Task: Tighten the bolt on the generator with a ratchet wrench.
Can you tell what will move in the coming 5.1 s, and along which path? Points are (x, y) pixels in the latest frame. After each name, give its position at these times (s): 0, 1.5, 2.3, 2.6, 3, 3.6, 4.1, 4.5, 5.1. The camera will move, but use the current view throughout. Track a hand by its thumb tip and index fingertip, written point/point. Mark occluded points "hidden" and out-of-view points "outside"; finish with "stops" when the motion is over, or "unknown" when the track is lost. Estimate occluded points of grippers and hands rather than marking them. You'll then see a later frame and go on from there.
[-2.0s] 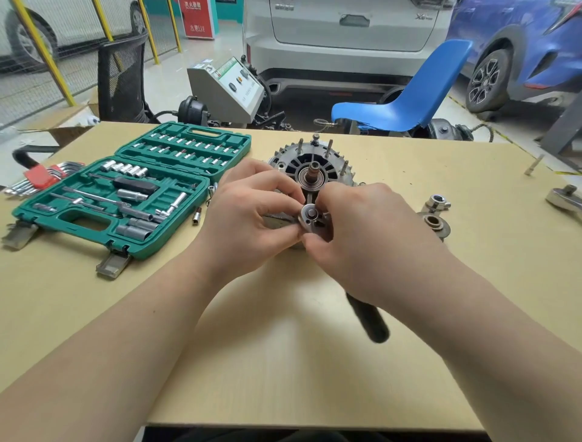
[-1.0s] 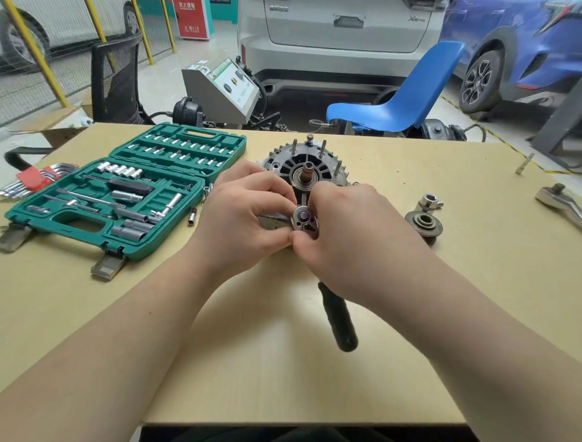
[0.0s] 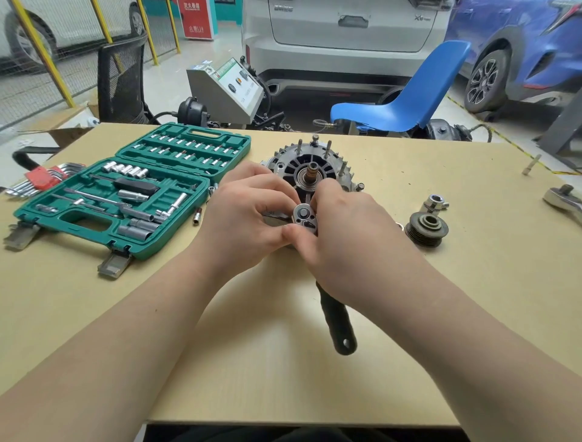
right hand: (288, 220)/(316, 213) (293, 222)/(315, 219) (299, 222)/(322, 223) (311, 221)/(305, 212) (310, 217)/(317, 216) (309, 218)/(313, 214) (302, 220)/(320, 214) (283, 220)/(330, 221) (289, 221)/(311, 209)

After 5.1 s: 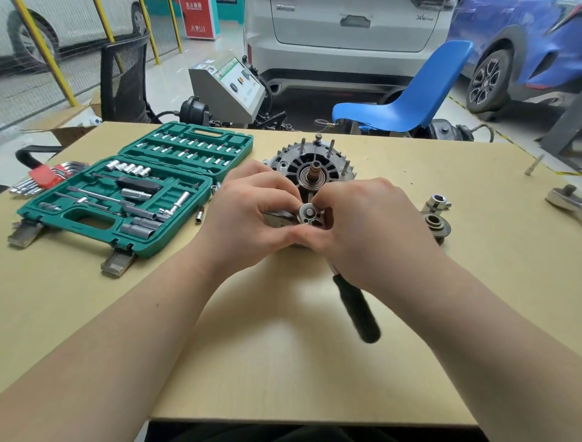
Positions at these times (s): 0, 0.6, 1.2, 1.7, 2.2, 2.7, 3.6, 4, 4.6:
small ratchet wrench with dark green handle: (310, 216) (311, 214) (318, 217) (312, 222) (320, 220) (320, 211) (323, 211) (328, 211) (320, 214)
left hand: (317, 229)/(301, 216) (310, 220)/(302, 214) (307, 217)/(298, 217) (304, 221)/(297, 217) (312, 218)/(302, 216) (311, 218)/(301, 218) (308, 224)/(298, 203) (306, 225)/(291, 189) (306, 224)/(291, 192)
right hand: (292, 220)/(315, 208) (316, 219)/(315, 203) (363, 251)/(348, 240) (347, 279)/(339, 277) (366, 261)/(373, 252) (422, 199)/(397, 194) (344, 227)/(330, 200) (351, 231)/(335, 205) (339, 232)/(323, 211)

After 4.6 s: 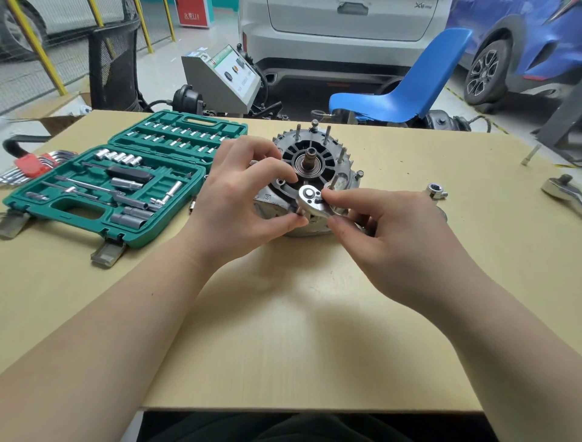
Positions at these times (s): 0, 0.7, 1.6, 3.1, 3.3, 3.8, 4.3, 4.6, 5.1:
small ratchet wrench with dark green handle: (315, 201) (318, 208) (310, 203) (298, 216) (311, 199) (310, 204) (307, 204) (312, 201) (312, 202)
left hand: (301, 213)/(285, 180) (301, 212)/(286, 186) (303, 214)/(287, 190) (301, 209)/(294, 207) (311, 207)/(298, 203) (311, 208)/(300, 201) (308, 207)/(298, 203) (311, 208)/(302, 198) (313, 208)/(304, 199)
right hand: (334, 220)/(318, 199) (327, 230)/(328, 216) (332, 206)/(305, 197) (318, 232)/(312, 220) (338, 210)/(312, 185) (332, 218)/(318, 197) (314, 219)/(318, 212) (320, 212)/(316, 195) (326, 206)/(307, 187)

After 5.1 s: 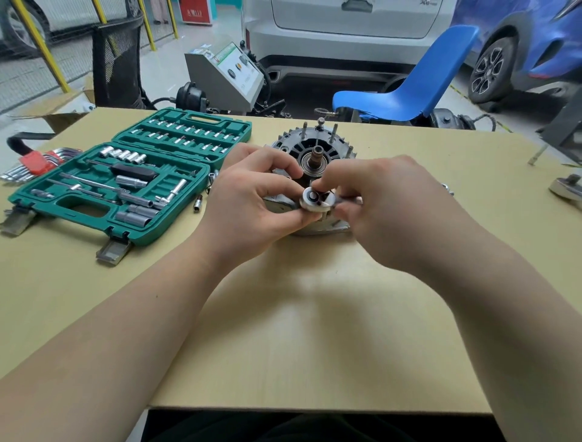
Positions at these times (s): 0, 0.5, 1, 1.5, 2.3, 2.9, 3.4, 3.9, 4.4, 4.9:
right hand: (333, 205)/(314, 185) (334, 207)/(318, 181) (327, 215)/(340, 211) (302, 218)/(319, 204) (337, 203)/(319, 187) (326, 207)/(325, 195) (297, 212)/(327, 213) (306, 212)/(331, 212) (311, 206)/(339, 209) (300, 211)/(339, 209)

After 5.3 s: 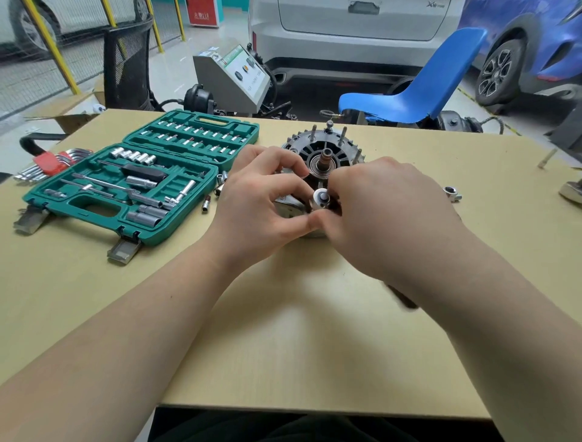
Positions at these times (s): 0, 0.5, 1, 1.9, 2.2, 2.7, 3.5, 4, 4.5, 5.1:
right hand: (319, 208)/(338, 209) (319, 204)/(330, 198) (325, 203)/(324, 197) (325, 204)/(323, 193) (300, 210)/(344, 206) (301, 210)/(343, 210) (307, 209)/(340, 212) (295, 207)/(344, 209) (299, 207)/(345, 209) (314, 206)/(328, 200)

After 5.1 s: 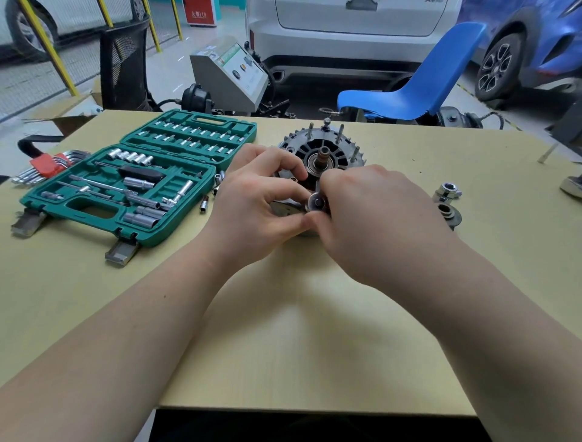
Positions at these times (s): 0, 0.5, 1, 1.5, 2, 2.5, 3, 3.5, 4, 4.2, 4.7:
right hand: (312, 205)/(326, 199) (315, 207)/(333, 211) (315, 206)/(324, 206) (317, 206)/(315, 200) (318, 206)/(308, 202) (316, 205)/(314, 194) (315, 207)/(325, 198) (318, 208)/(320, 198) (320, 207)/(318, 195) (295, 209)/(332, 199) (303, 210)/(330, 201)

